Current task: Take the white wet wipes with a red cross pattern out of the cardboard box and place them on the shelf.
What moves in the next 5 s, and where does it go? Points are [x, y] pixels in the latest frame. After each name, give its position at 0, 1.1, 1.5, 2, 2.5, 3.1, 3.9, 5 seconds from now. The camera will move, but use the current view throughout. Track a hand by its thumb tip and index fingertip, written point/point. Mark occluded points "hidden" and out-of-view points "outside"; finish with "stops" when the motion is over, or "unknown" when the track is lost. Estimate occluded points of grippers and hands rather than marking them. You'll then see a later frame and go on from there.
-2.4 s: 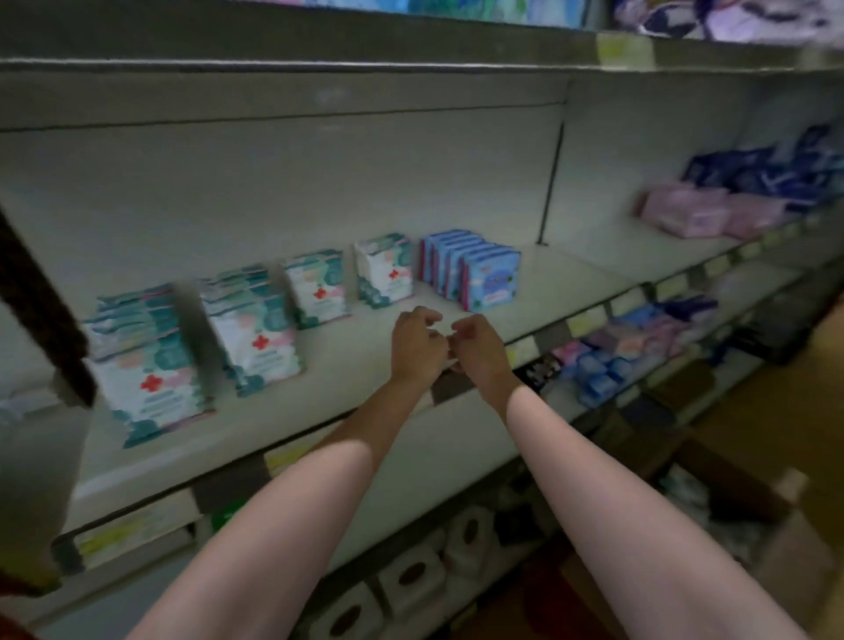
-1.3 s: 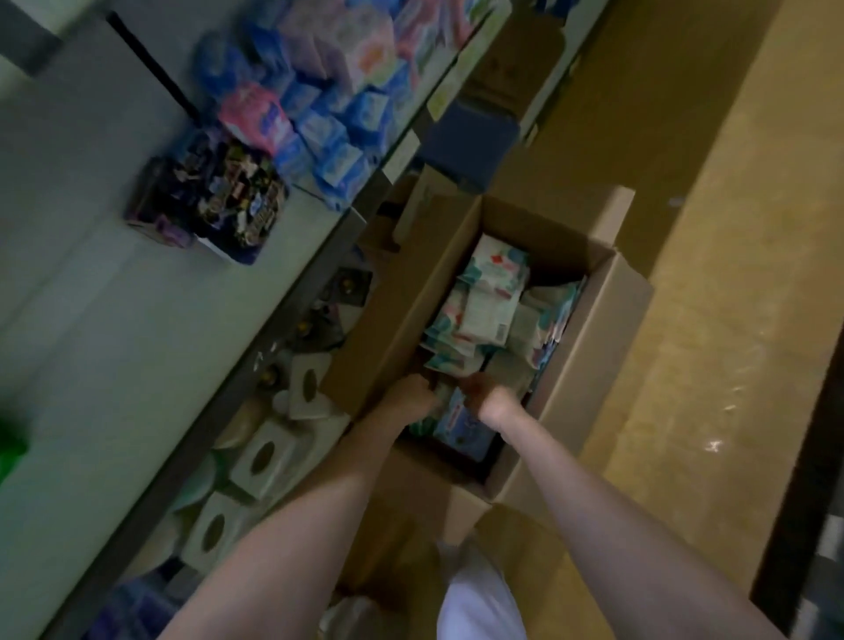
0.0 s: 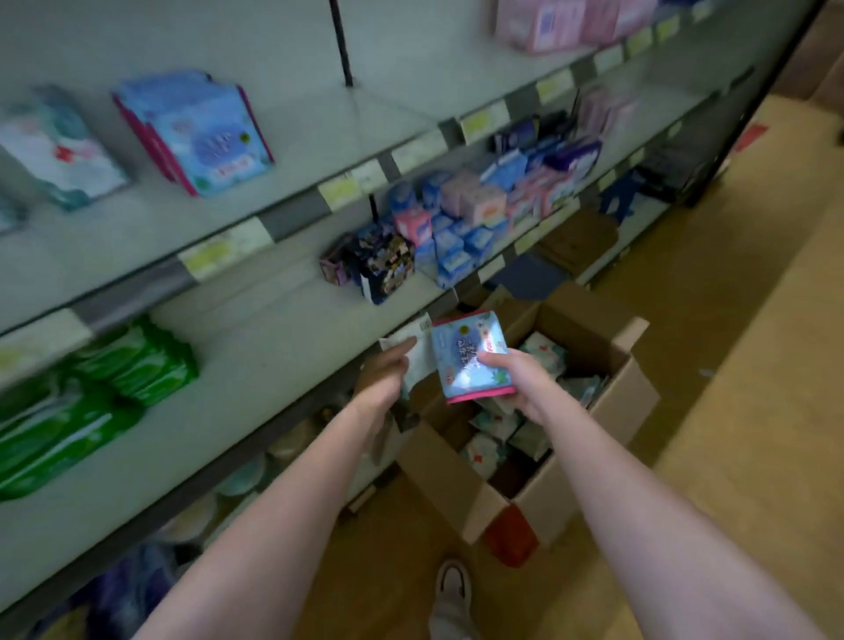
blue wipes pack with pink edges: [471, 355] outside [157, 121] [132, 118] [204, 187] [229, 147] stops
white red-cross wet wipes pack: [413, 352] outside [26, 167] [99, 186] [107, 197] [97, 187] outside outside
left hand: [407, 359]/[423, 346] outside [55, 177]/[29, 163] [126, 149]/[118, 143] [155, 175]/[146, 178] [95, 185]/[95, 188] outside outside/[0, 259]
right hand: [474, 360]/[471, 358] [5, 107]/[15, 116] [163, 130]/[166, 121] [143, 139]/[157, 149] [219, 185]/[217, 180] [241, 154]/[264, 133] [26, 243]/[80, 237] [53, 192]/[83, 189]

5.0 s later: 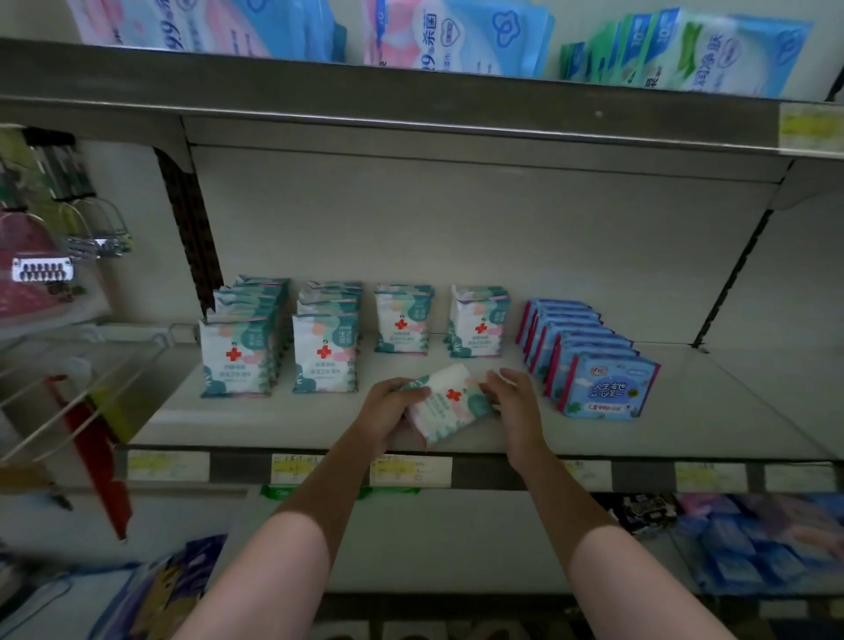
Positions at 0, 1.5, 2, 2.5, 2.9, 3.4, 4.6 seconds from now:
white red-cross wet wipes pack: [448, 401] [405, 328] [408, 316] stops
left hand: [429, 393]/[430, 393] [391, 361]/[395, 346] [501, 379]/[508, 371] outside outside outside outside
right hand: [487, 372]/[495, 371] [413, 366]/[414, 349] [513, 383]/[505, 379] outside outside outside outside

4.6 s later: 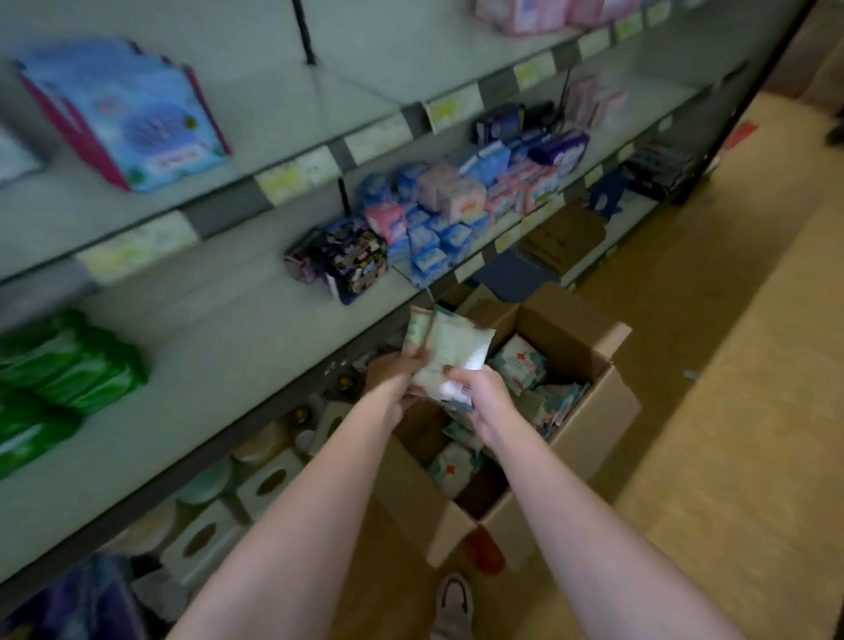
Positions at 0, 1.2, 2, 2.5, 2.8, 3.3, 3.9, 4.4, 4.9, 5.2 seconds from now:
white red-cross wet wipes pack: [418, 337] outside outside outside outside outside outside outside outside hidden
white red-cross wet wipes pack: [454, 355] outside outside outside outside outside outside outside outside outside
left hand: [432, 356]/[430, 357] outside outside outside outside outside outside outside outside outside
right hand: [443, 372]/[447, 365] outside outside outside outside outside outside outside outside outside

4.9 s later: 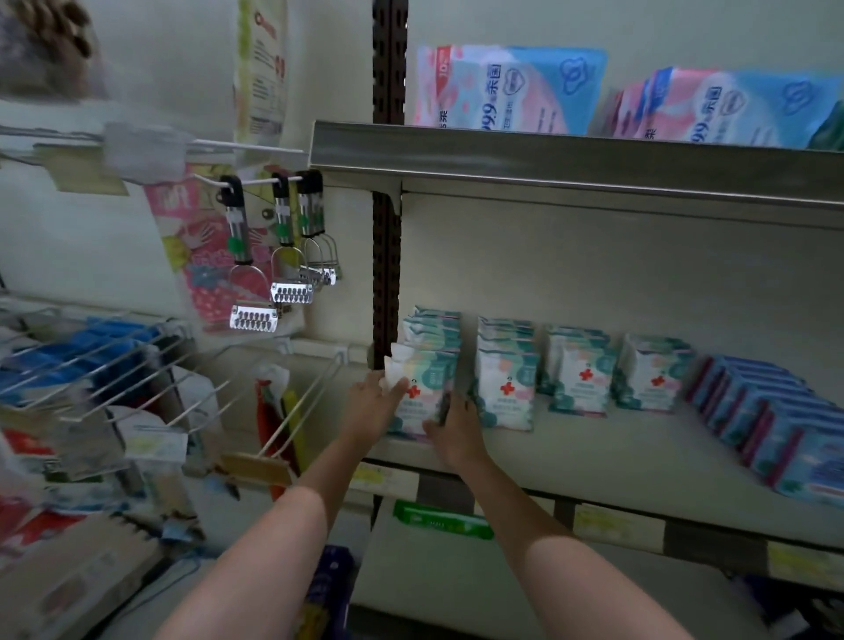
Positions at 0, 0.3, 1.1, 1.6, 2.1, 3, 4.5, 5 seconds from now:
white red-cross wet wipes pack: hidden hidden hidden hidden outside outside [611, 428] [582, 413]
white red-cross wet wipes pack: hidden hidden hidden outside outside outside [645, 421] [654, 417]
left hand: [412, 372]/[395, 386] [452, 342]/[432, 336] outside outside outside outside [616, 442]/[607, 421] [571, 438]/[567, 416]
right hand: [426, 422]/[443, 393] [455, 407]/[472, 384] outside outside outside outside [643, 442]/[645, 426] [657, 442]/[660, 429]

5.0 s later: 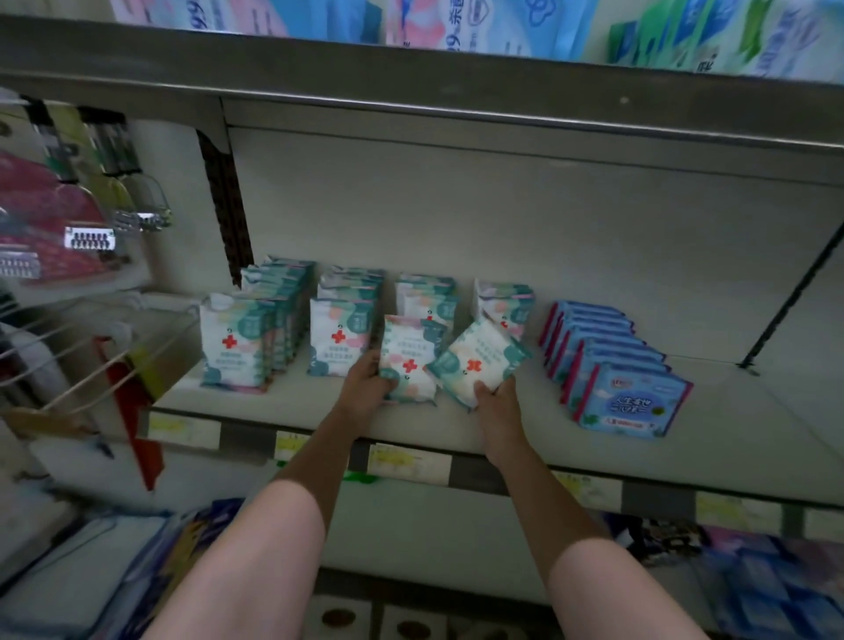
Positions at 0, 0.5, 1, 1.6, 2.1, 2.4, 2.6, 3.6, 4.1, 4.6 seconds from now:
white red-cross wet wipes pack: [410, 359] [408, 358] [410, 369] [402, 346] [450, 335] [497, 312] [502, 307] hidden hidden hidden
white red-cross wet wipes pack: [477, 360] [475, 360] [438, 362] [416, 386] [454, 366] [499, 346] [503, 341] stops
left hand: [396, 383]/[396, 362] [393, 382]/[393, 363] [431, 391]/[418, 351] [424, 375]/[409, 345] [443, 397]/[416, 364] [479, 361]/[462, 343] [492, 358]/[483, 331] [676, 518]/[687, 543] outside outside
right hand: [479, 384]/[491, 373] [474, 382]/[478, 372] [440, 384]/[469, 368] [411, 405]/[440, 372] [435, 400]/[468, 365] [495, 374]/[518, 350] [510, 364]/[526, 345] [710, 537]/[695, 539] outside outside

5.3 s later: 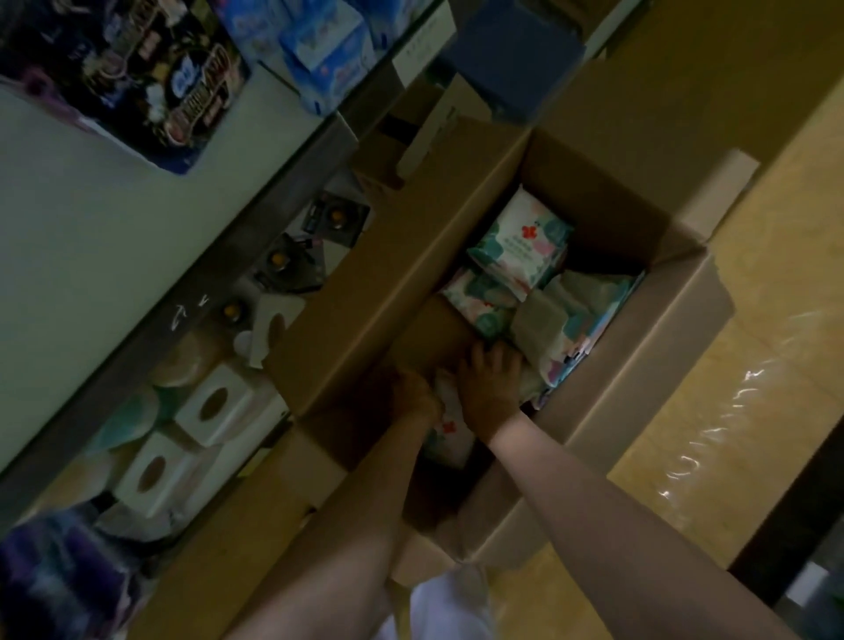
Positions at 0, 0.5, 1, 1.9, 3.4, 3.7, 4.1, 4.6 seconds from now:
white red-cross wet wipes pack: [517, 379] [457, 380] [444, 373] hidden hidden hidden hidden hidden
left hand: [442, 397]/[402, 372] [428, 383]/[429, 387] [444, 378]/[449, 385] unknown
right hand: [458, 370]/[465, 347] [461, 389]/[470, 387] [453, 367]/[461, 365] unknown

